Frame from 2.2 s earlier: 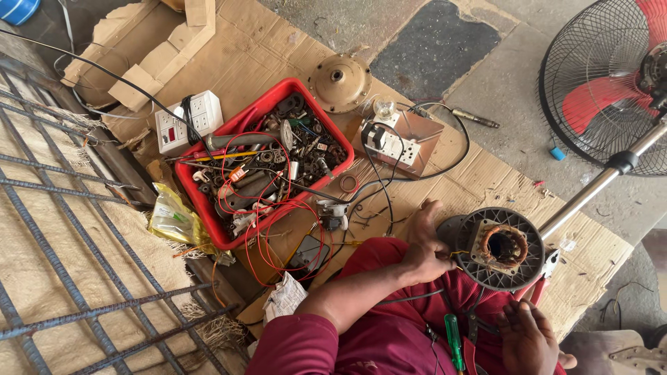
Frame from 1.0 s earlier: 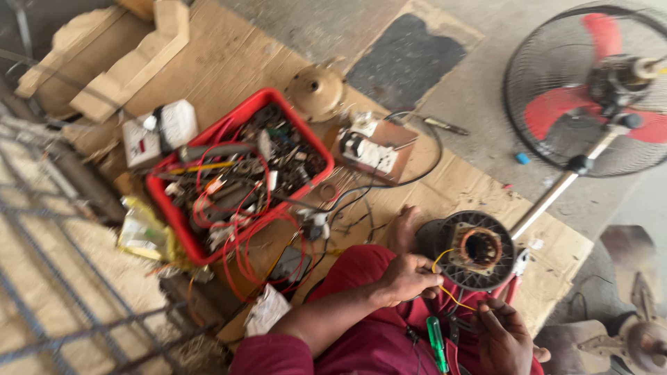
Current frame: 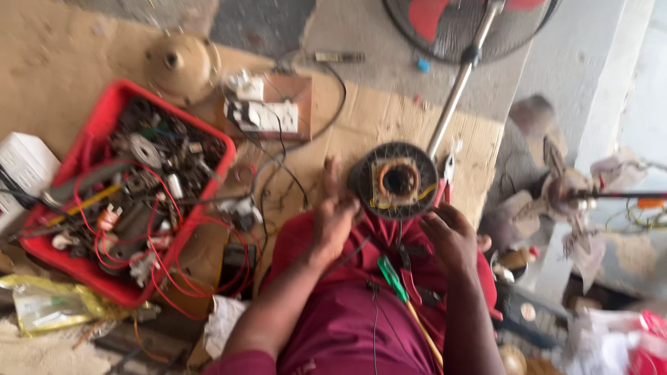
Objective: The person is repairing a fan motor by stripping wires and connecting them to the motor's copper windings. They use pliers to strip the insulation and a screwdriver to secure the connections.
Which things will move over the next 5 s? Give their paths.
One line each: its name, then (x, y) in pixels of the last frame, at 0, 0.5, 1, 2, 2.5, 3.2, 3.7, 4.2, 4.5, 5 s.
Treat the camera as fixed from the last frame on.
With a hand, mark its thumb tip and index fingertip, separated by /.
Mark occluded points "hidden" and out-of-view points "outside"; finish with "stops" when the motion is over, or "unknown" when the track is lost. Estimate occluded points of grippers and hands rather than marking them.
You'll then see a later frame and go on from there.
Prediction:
yellow motor lead wire: (381, 201) (372, 205) (377, 202) (370, 205) (380, 207) (385, 198) (383, 215) (393, 214) stops
left hand: (360, 198)/(353, 185) (352, 182)/(358, 174) (372, 185)/(371, 188) (363, 191)/(363, 190) (369, 202)/(369, 207) (388, 182)/(383, 190) (384, 195)/(389, 176) (390, 206)/(408, 184) (395, 199)/(409, 178) (398, 181)/(405, 157)
right hand: (430, 213)/(435, 201) (420, 219)/(421, 205) (417, 219)/(413, 208) (422, 228)/(420, 219) (403, 226)/(405, 222) (383, 200)/(387, 198) (393, 211)/(396, 208) (399, 216)/(401, 211) (401, 220)/(401, 214) (404, 223)/(406, 223)

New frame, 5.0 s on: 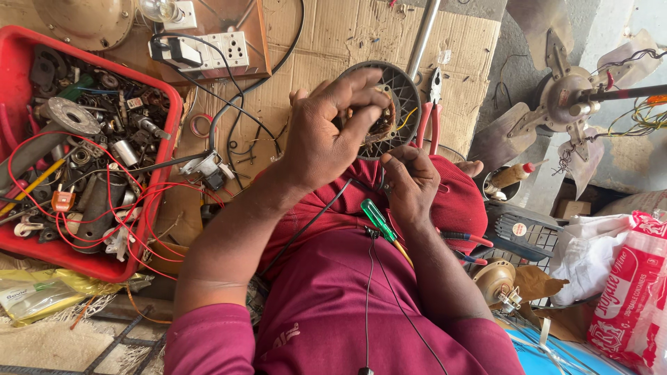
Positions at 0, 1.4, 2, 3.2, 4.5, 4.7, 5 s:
yellow motor lead wire: (373, 152) (389, 154) (390, 155) (388, 152) (385, 155) stops
left hand: (372, 112)/(377, 79) (385, 154)/(390, 147) (383, 154)/(389, 152) (386, 152)/(390, 144) (383, 154)/(383, 150) stops
right hand: (387, 157)/(390, 157) (393, 162)/(393, 152) (395, 161)/(395, 154) (400, 156)/(398, 152) (397, 159)/(393, 157) (397, 160)/(393, 158) (399, 164)/(398, 157)

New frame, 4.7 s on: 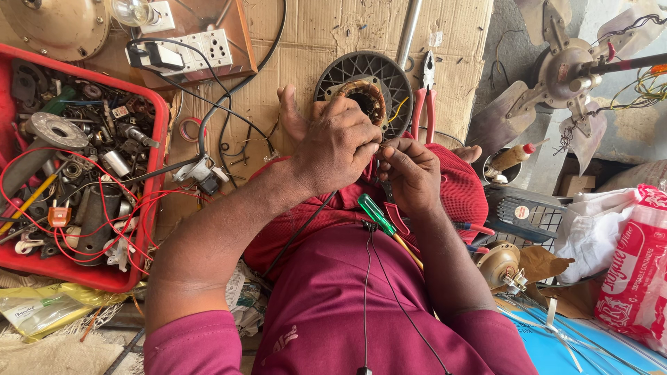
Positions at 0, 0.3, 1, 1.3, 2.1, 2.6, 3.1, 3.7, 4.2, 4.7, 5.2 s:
right hand: (392, 151)/(388, 149) (394, 155)/(393, 147) (378, 160)/(384, 145) (377, 158)/(382, 146) (383, 152)/(381, 150) (385, 151)/(382, 151) (388, 150)/(385, 149) (389, 149)/(385, 148) (378, 162)/(389, 146) (372, 159)/(383, 142) (375, 156)/(381, 143)

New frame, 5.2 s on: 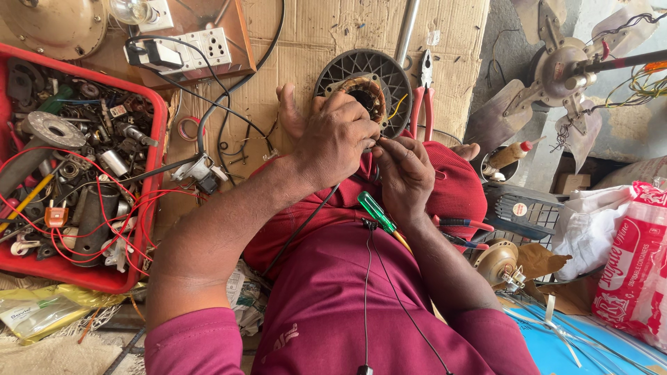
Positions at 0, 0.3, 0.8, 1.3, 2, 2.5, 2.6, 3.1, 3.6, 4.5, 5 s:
yellow motor lead wire: (373, 146) (375, 148) (377, 142) (385, 126) (378, 141) (376, 140) (376, 139) (376, 143) stops
left hand: (373, 141)/(376, 136) (373, 145)/(374, 139) (370, 141)/(374, 135) (387, 129)/(392, 122) (377, 140)/(380, 136) stops
right hand: (374, 154)/(381, 141) (372, 159)/(383, 147) (380, 152)/(383, 140) (399, 126)/(395, 123) (379, 150)/(385, 137) (386, 139)/(380, 141) (393, 142)/(383, 141) (377, 153)/(385, 139) (394, 150)/(388, 146) (385, 158)/(391, 140) (387, 146)/(382, 148)

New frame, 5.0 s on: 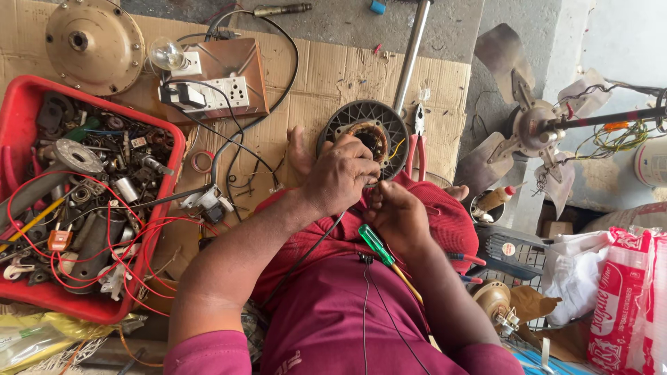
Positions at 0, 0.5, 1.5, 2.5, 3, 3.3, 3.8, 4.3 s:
left hand: (375, 179)/(376, 176) (376, 180)/(376, 177) (378, 180)/(379, 176) (386, 173)/(388, 169) (378, 179)/(379, 178) stops
right hand: (386, 186)/(381, 187) (374, 195)/(385, 183) (392, 185)/(388, 183) (391, 184)/(392, 174) (394, 181)/(386, 182) (394, 178)/(389, 190) (388, 197)/(392, 184) (389, 189)/(388, 183)

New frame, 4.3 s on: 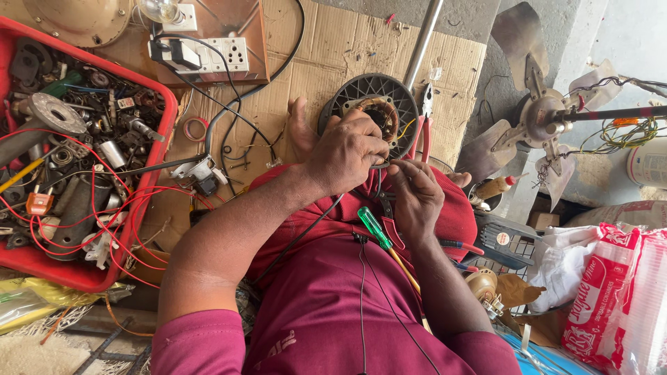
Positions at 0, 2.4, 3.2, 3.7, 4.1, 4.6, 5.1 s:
yellow motor lead wire: (382, 166) (356, 152) stops
piece of reddish-brown sandpaper: hidden hidden hidden hidden hidden (367, 173) (375, 196)
left hand: (383, 159)/(382, 160) (489, 223)/(506, 205) unknown
right hand: (393, 171)/(392, 164) (431, 150)/(433, 142) (428, 169)/(429, 174) (432, 170)/(431, 173) (428, 164)/(427, 162) (399, 195)/(394, 180) (390, 199)/(381, 183)

